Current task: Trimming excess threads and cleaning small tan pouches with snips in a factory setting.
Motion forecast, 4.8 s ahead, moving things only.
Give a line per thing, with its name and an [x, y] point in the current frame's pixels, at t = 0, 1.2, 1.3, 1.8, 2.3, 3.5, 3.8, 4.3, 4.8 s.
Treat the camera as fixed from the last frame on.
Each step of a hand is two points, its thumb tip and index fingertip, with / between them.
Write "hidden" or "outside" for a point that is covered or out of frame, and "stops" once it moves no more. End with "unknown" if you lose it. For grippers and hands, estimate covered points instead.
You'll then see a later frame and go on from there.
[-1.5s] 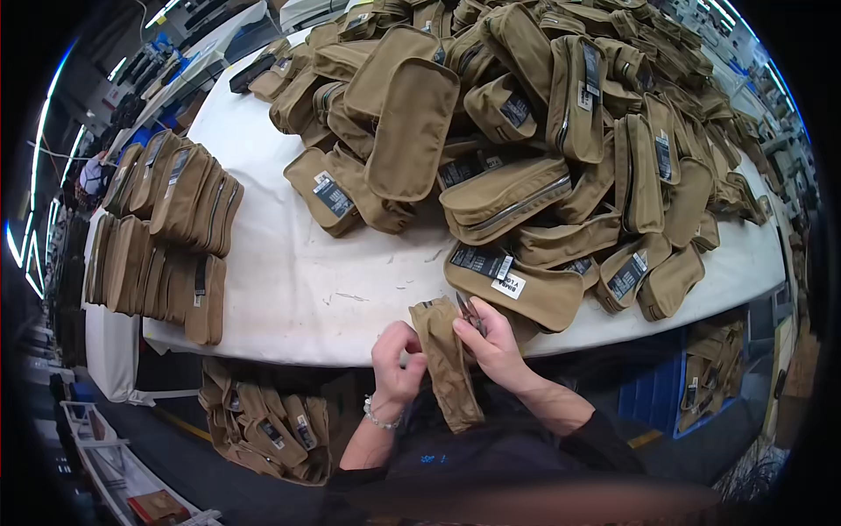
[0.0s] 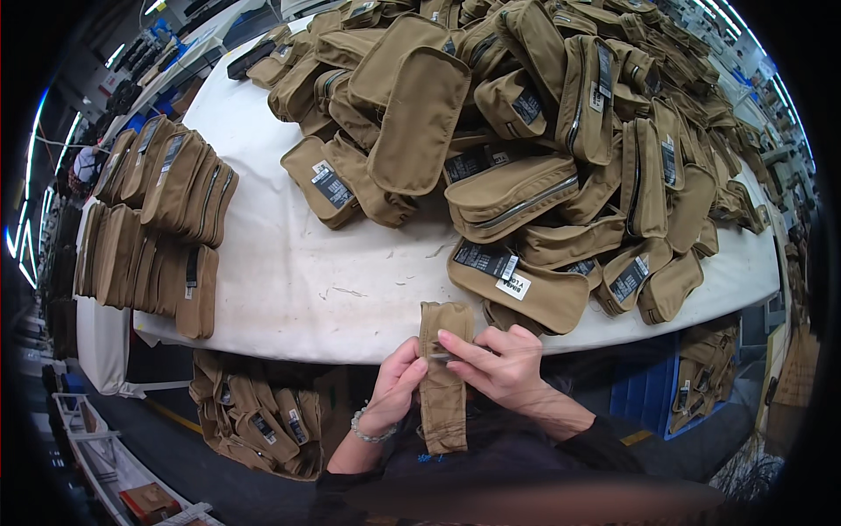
tan zippered pouch: [444, 376] [457, 381] [457, 380] [450, 379] [449, 393] [455, 401] stops
metal thread snips: [449, 352] [461, 362] [462, 363] [469, 357] [469, 355] [466, 359] [465, 361] stops
left hand: [427, 353]/[438, 353] [444, 369]/[457, 364] [444, 370]/[456, 369] [434, 361]/[433, 378] [435, 370]/[458, 363] [436, 376]/[465, 362] stops
right hand: [449, 364]/[440, 332] [460, 372]/[462, 356] [462, 371]/[464, 356] [469, 365]/[472, 344] [467, 362]/[468, 342] [464, 368]/[464, 347] [466, 369]/[465, 349] [465, 367]/[464, 347] [465, 370]/[469, 352]

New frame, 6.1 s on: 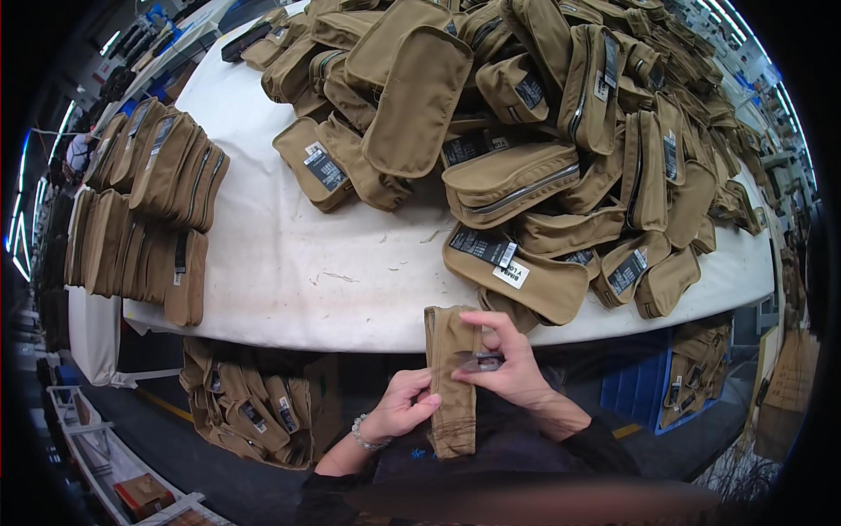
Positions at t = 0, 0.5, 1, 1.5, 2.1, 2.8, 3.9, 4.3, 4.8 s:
tan zippered pouch: [452, 381] [450, 368] [442, 355] [441, 347] [444, 350] stops
metal thread snips: [481, 362] [468, 366] [470, 365] [463, 350] [469, 348] [468, 355] stops
left hand: [443, 402]/[456, 380] [443, 387]/[454, 369] [432, 368]/[436, 362] [429, 356]/[444, 345] [434, 362]/[446, 349] [433, 363]/[443, 355] [437, 371]/[450, 353] stops
right hand: [457, 370]/[468, 317] [450, 377]/[450, 353] [451, 376]/[449, 358] [450, 360]/[459, 336] [453, 358]/[471, 340] [455, 363]/[470, 345] [451, 367]/[466, 352] [457, 365]/[473, 348] [455, 370]/[468, 353]

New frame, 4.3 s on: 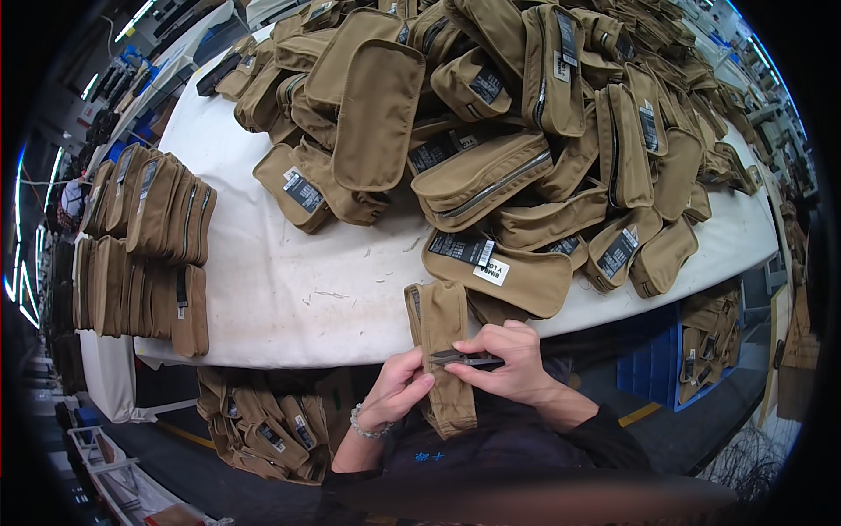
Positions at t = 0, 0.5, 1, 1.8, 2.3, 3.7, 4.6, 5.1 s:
tan zippered pouch: [442, 359] [440, 358] [440, 358] [439, 355] [439, 353] [413, 345] [389, 355] [393, 349]
metal thread snips: [461, 359] [458, 364] [453, 370] [454, 367] [466, 357] [460, 334] [419, 369] [408, 324]
left hand: [430, 378]/[444, 355] [428, 379]/[443, 356] [430, 383]/[443, 358] [431, 385]/[444, 356] [428, 379]/[440, 351] [400, 358]/[411, 331] [369, 365]/[354, 351] [372, 364]/[365, 362]
right hand: [450, 368]/[465, 350] [449, 373]/[460, 355] [445, 380]/[455, 360] [442, 376]/[455, 358] [454, 366]/[466, 349] [434, 349]/[452, 345] [400, 389]/[391, 355] [413, 327]/[415, 312]

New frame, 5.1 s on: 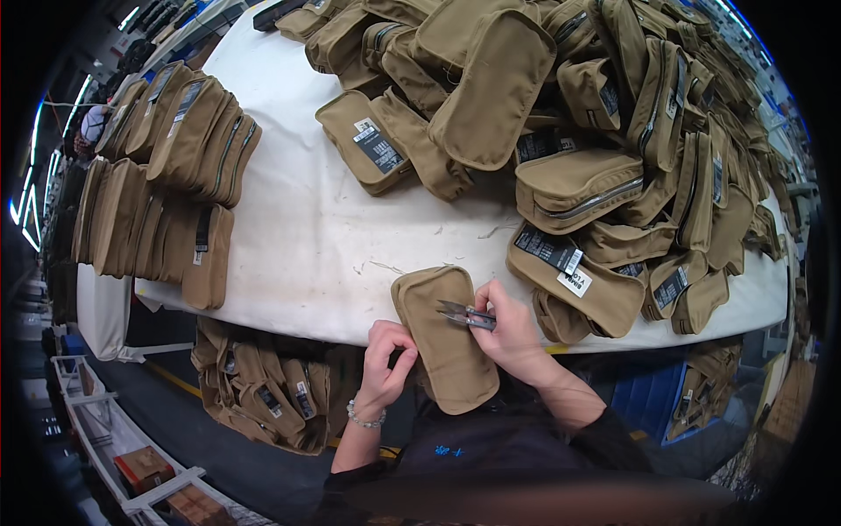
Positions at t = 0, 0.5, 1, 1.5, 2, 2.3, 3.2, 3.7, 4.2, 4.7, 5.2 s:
tan zippered pouch: [445, 339] [443, 310] [482, 337] [483, 341] [483, 337] [482, 337] [481, 336] [480, 332] [456, 341] [463, 334] [466, 335]
metal thread snips: [468, 316] [458, 314] [496, 385] [494, 393] [486, 386] [483, 383] [477, 380] [514, 384] [525, 360] [522, 330] [494, 329]
left hand: [416, 350]/[410, 348] [448, 347]/[428, 345] [471, 379]/[465, 372] [465, 382]/[462, 374] [463, 379]/[460, 370] [463, 378]/[460, 369] [462, 376]/[460, 368] [461, 371]/[457, 368] [457, 340]/[454, 342] [465, 332]/[463, 328] [473, 332]/[471, 330]
right hand: [472, 319]/[479, 305] [458, 325]/[451, 286] [497, 396]/[498, 371] [492, 399]/[501, 379] [483, 392]/[494, 373] [480, 389]/[491, 370] [473, 385]/[482, 373] [514, 378]/[524, 365] [495, 376]/[516, 372] [525, 346]/[523, 310] [505, 346]/[517, 328]

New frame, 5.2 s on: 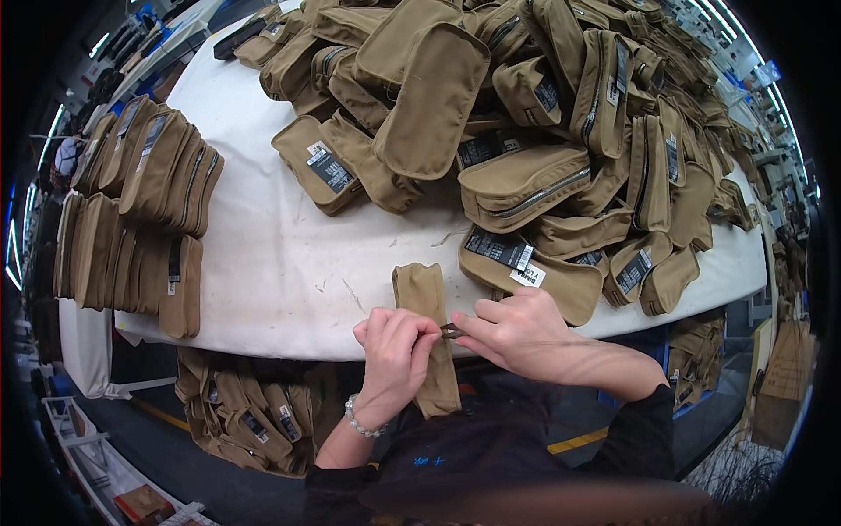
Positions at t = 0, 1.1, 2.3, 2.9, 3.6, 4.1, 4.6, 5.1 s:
left hand: [435, 335]/[432, 333] [420, 366]/[405, 353] [434, 342]/[432, 333] [436, 335]/[433, 332] [426, 330]/[434, 321] [424, 329]/[435, 319] unknown
right hand: [466, 345]/[475, 326] [475, 347]/[489, 336] [469, 348]/[476, 331] [469, 349]/[467, 331] [488, 341]/[474, 328] [485, 339]/[485, 333] [479, 342]/[485, 332] [468, 348]/[461, 334]

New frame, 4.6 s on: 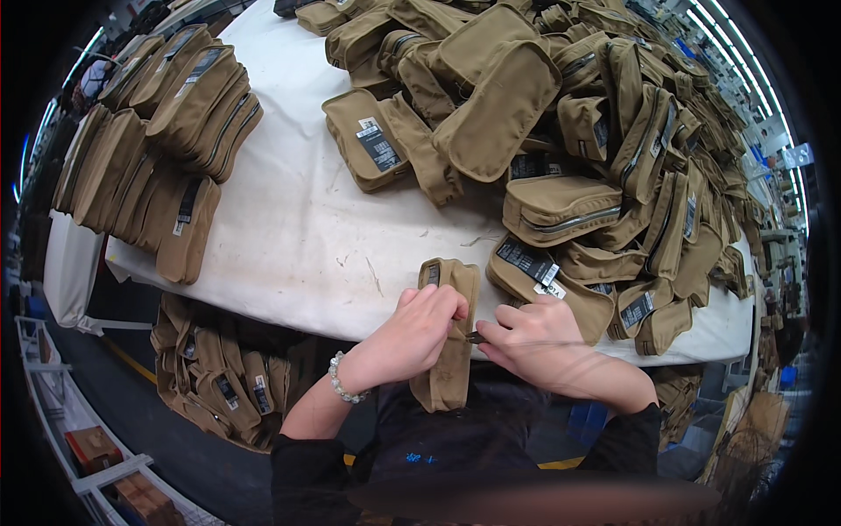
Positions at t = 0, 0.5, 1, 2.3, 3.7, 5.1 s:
tan zippered pouch: [444, 336] [442, 336] [444, 342] [440, 336] [410, 332] [406, 320]
metal thread snips: [476, 338] [478, 342] [463, 358] [496, 339] [439, 321] [474, 301]
right hand: [493, 346]/[500, 337] [480, 350]/[478, 335] [472, 366]/[465, 349] [449, 344]/[479, 340] [425, 331]/[426, 296] [463, 314]/[465, 305]

